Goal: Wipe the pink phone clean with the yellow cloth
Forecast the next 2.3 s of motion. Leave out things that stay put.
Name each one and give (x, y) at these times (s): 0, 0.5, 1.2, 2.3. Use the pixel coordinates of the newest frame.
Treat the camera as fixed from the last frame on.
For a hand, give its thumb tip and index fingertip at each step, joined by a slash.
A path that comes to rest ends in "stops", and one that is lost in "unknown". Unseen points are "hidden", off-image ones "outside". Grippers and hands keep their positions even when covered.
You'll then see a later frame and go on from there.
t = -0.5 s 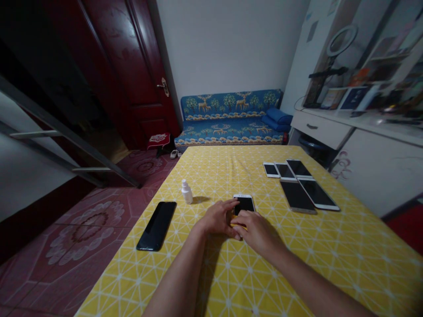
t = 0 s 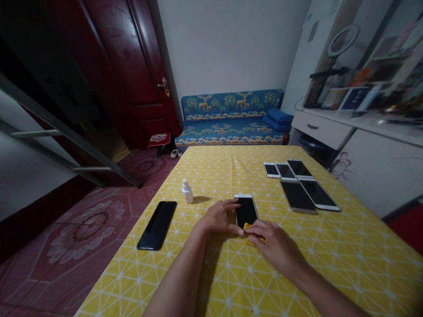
yellow cloth: (249, 232) (264, 214) (264, 196) (264, 196)
pink phone with white front: (247, 215) (248, 216) (248, 216) (243, 206)
left hand: (243, 237)/(242, 205) (244, 232)/(241, 206) (242, 224)/(241, 207) (237, 203)/(229, 188)
right hand: (249, 234)/(244, 236) (260, 204)/(259, 207) (256, 204)/(257, 210) unknown

